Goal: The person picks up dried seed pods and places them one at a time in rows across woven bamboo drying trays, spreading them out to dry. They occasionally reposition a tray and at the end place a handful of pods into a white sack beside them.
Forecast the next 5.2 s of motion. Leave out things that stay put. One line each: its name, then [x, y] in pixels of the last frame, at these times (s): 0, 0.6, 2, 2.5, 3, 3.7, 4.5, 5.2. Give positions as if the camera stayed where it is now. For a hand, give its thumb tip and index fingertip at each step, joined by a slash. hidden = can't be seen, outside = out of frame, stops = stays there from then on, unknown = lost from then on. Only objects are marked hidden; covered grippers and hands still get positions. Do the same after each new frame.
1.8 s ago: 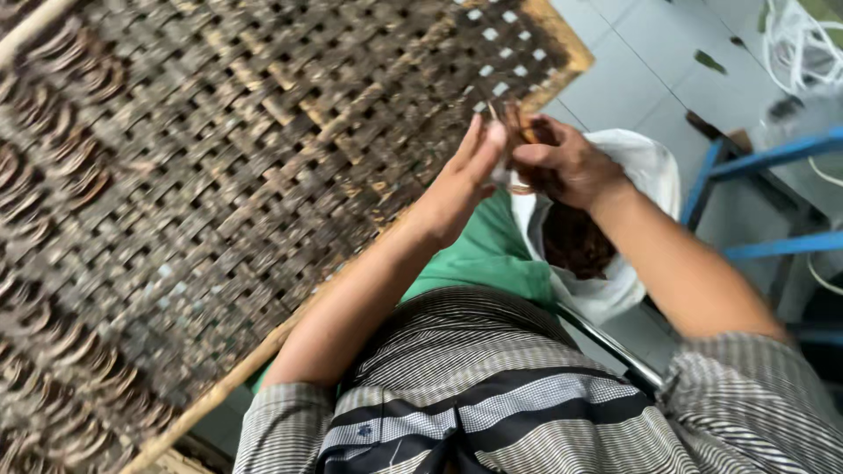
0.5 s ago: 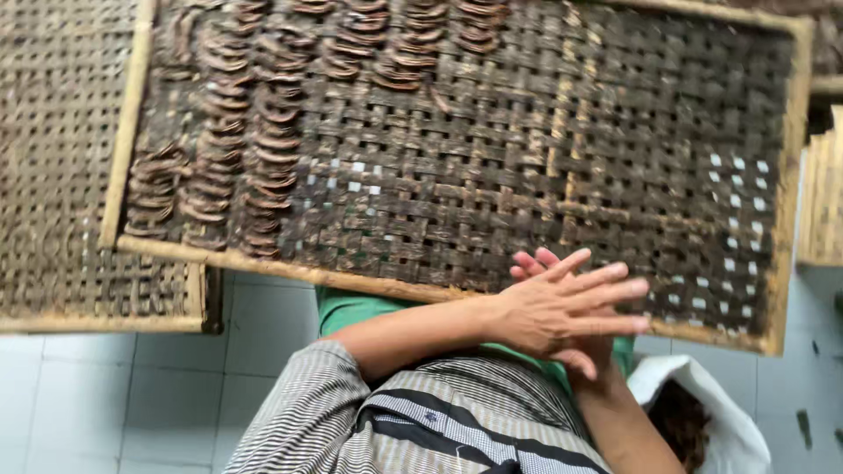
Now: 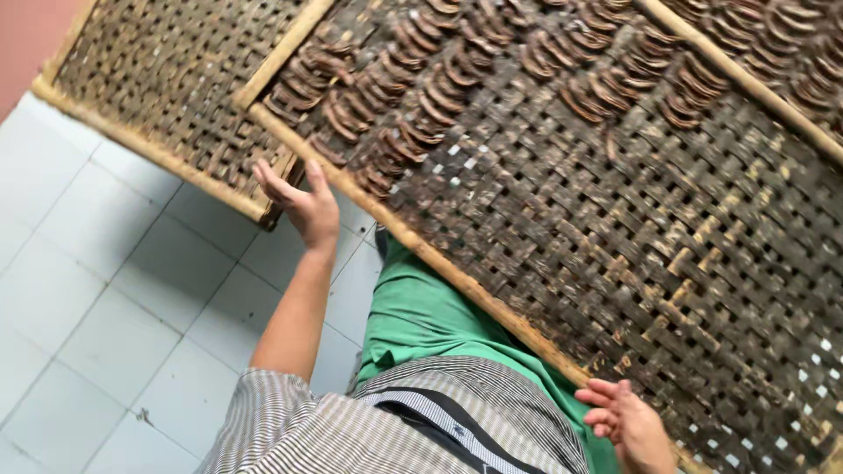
dark woven bamboo tray partly filled with pods: [593, 224] [576, 175] [545, 161] [572, 146] [561, 181] [525, 178] [582, 181] [590, 218]
empty woven bamboo tray: [171, 79] [176, 123] [205, 145] [192, 130] [175, 113] outside stops
left hand: [313, 157]/[253, 154] [212, 177]/[207, 213] [204, 164]/[203, 196] unknown
right hand: [626, 383]/[591, 384] [601, 352]/[589, 356] [485, 323]/[500, 294] [551, 312]/[559, 303] [536, 321]/[539, 315] [488, 292]/[470, 281] outside/[632, 463] [681, 309]/[687, 301]

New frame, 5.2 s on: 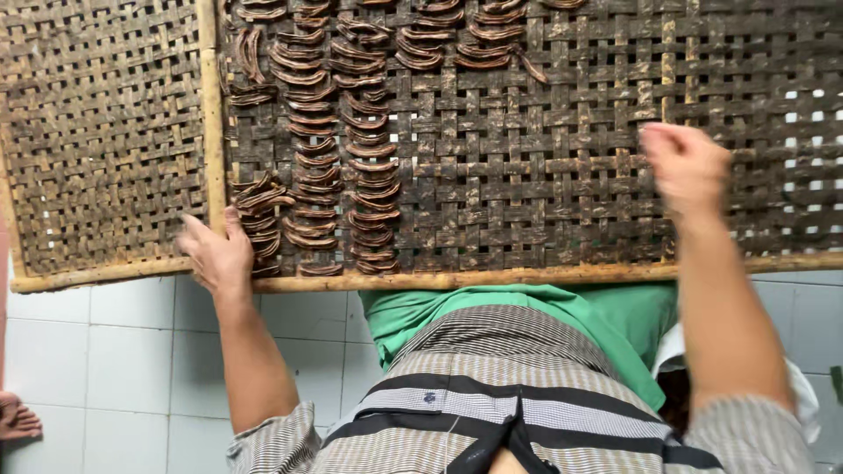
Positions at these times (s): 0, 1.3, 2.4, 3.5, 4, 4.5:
small bunch of dried brown pods: hidden outside outside outside outside [479, 18]
left hand: [230, 208]/[193, 219] outside [493, 103]/[487, 110] outside outside [472, 30]/[468, 8]
right hand: [653, 138]/[656, 128] [532, 64]/[532, 49] outside outside outside outside

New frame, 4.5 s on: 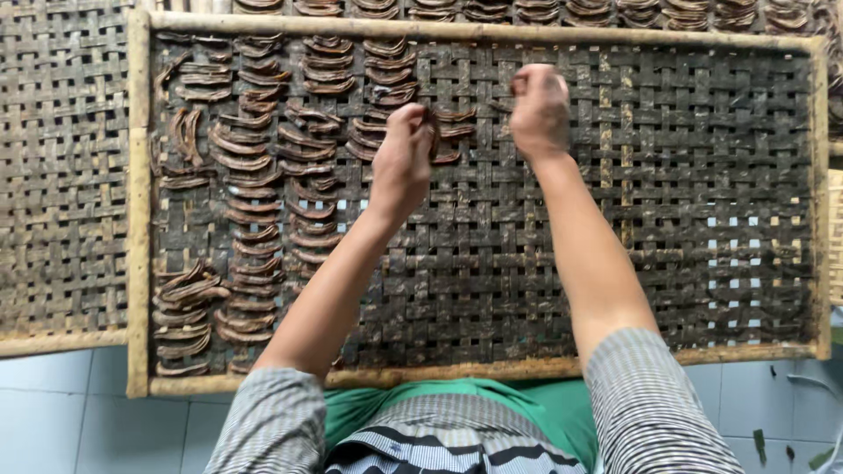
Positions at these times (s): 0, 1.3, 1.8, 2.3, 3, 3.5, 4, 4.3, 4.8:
handful of dried brown pods: [524, 87] [491, 303] [503, 305] [530, 314] [489, 319] [517, 295] [509, 325] [551, 324] [553, 321]
small bunch of dried brown pods: [427, 132] [450, 290] [449, 295] [440, 290] [444, 318] [427, 289] [464, 132] [460, 122] [455, 136]
left hand: [422, 135]/[418, 115] [471, 293]/[457, 266] [470, 293]/[458, 275] [457, 282]/[444, 265] [470, 321]/[466, 310] [424, 279]/[433, 279] [460, 122]/[466, 100] [446, 117]/[453, 105] [441, 116]/[451, 111]
right hand: [526, 78]/[526, 73] [499, 291]/[496, 272] [520, 282]/[513, 278] [509, 311]/[524, 298] [476, 317]/[470, 305] [506, 306]/[506, 297] [514, 322]/[511, 314] [568, 308]/[563, 303] [575, 307]/[567, 302]

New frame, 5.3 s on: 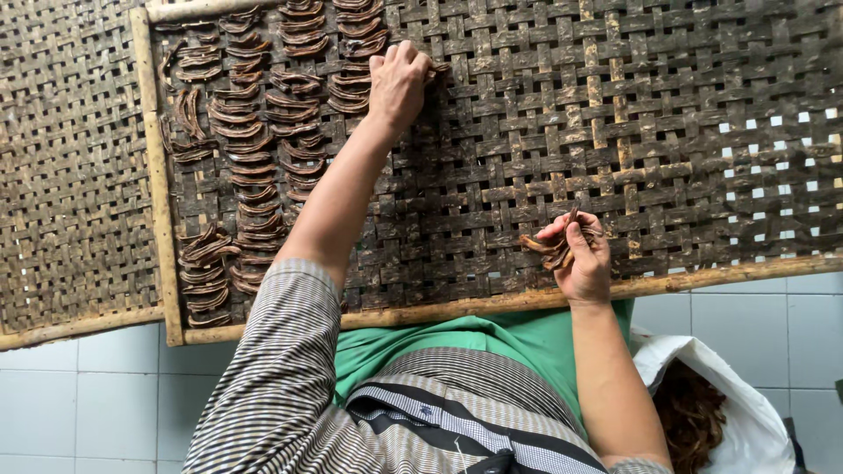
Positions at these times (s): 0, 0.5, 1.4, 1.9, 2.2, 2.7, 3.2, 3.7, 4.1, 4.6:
dark woven bamboo tray partly filled with pods: [498, 142] [498, 142] [498, 142] [498, 142] [498, 142] [498, 142] [449, 200] [311, 192] [280, 160] [318, 152]
woven bamboo tray full of pods: hidden hidden hidden hidden hidden hidden hidden [544, 215] [556, 195] [574, 191]
handful of dried brown pods: [553, 245] [556, 243] [621, 263] [668, 399] hidden hidden hidden hidden hidden hidden
small bunch of dried brown pods: [432, 76] [427, 97] [612, 257] [659, 390] hidden hidden hidden hidden hidden hidden
left hand: [417, 65]/[425, 60] [429, 91]/[427, 82] [609, 250]/[608, 257] [673, 414]/[665, 374] [627, 371]/[638, 341] [175, 258]/[131, 265] [197, 333]/[227, 277] [69, 267]/[29, 212] outside/[26, 157] outside/[35, 163]
right hand: [573, 224]/[567, 220] [576, 222]/[569, 218] [621, 283]/[603, 261] [660, 407]/[685, 389] [622, 421]/[629, 392] [590, 309]/[559, 309] [629, 285]/[603, 280] [558, 260]/[519, 266] [587, 230]/[547, 217] [622, 218]/[576, 195]

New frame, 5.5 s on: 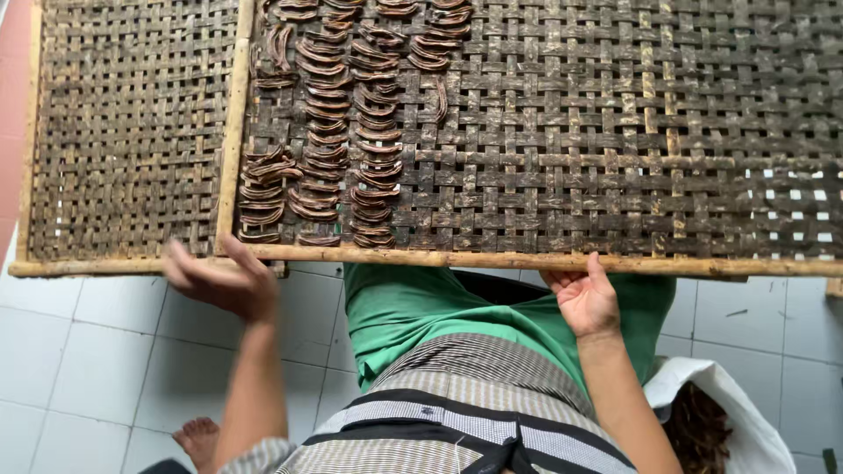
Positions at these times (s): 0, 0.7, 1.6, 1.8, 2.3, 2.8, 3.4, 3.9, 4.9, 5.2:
dark woven bamboo tray partly filled with pods: [553, 105] [563, 130] [617, 162] stops
handful of curved brown pods: [545, 82] [545, 82] [545, 82] [545, 82] [545, 82] [558, 13] [586, 21] [564, 16] [597, 11] [560, 38]
small bunch of curved brown pods: hidden hidden hidden hidden [515, 29] [515, 29] [511, 40] [510, 37] [504, 46] [481, 97]
left hand: [229, 230]/[185, 237] [206, 168]/[254, 192] [490, 289]/[515, 259] [381, 177]/[359, 136] [428, 159]/[420, 132] [472, 98]/[470, 74] [508, 34]/[513, 16] [513, 32]/[517, 23] [501, 50]/[507, 35] [488, 99]/[490, 93]
right hand: [597, 254]/[569, 247] [656, 284]/[639, 277] [497, 234]/[463, 223] [503, 214]/[484, 207] [594, 120]/[600, 113] [561, 29]/[558, 15] [584, 58]/[589, 47] [548, 61]/[555, 42] [585, 49]/[594, 44] [551, 58]/[543, 52]

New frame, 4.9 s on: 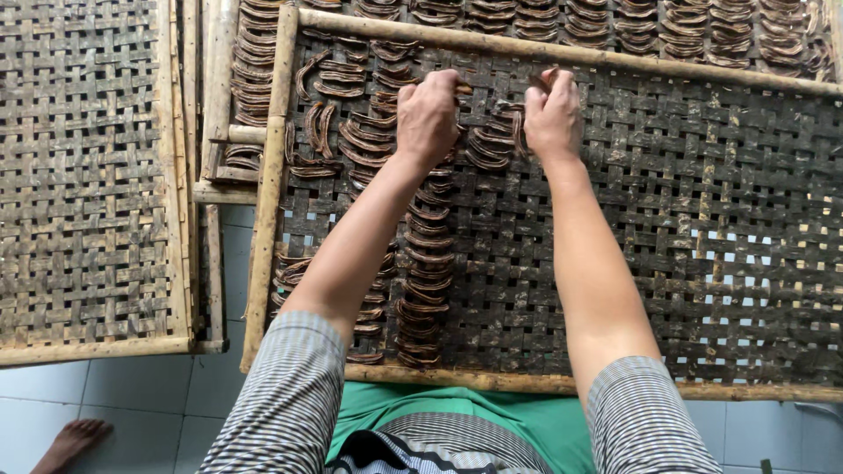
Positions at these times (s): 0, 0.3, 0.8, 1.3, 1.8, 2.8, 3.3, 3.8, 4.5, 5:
handful of curved brown pods: [543, 86] [505, 108] [524, 101] [470, 201] [450, 263] [406, 294] [404, 307] [420, 269] [426, 290] [411, 286]
small bunch of curved brown pods: [450, 92] [427, 151] [401, 236] [434, 207] [423, 244] [402, 279] [408, 290] [432, 252] [438, 273] [421, 272]
cluster of curved brown pods: [292, 270] [292, 270] [292, 270] [292, 270] [292, 270] [292, 270] [292, 270] [321, 261] [293, 261] [362, 261]
left hand: [447, 96]/[453, 81] [435, 154]/[437, 147] [415, 233]/[412, 230] [455, 212]/[452, 202] [443, 251]/[439, 248] [400, 271]/[398, 263] [411, 287]/[411, 271] [334, 246]/[326, 222] [306, 244]/[295, 220] [359, 247]/[355, 225]
right hand: [536, 92]/[544, 87] [501, 100]/[493, 93] [520, 83]/[526, 84] [466, 186]/[470, 181] [451, 249]/[445, 230] [416, 287]/[416, 260] [422, 299]/[420, 275] [451, 242]/[438, 237] [431, 263]/[434, 246] [438, 269]/[424, 258]

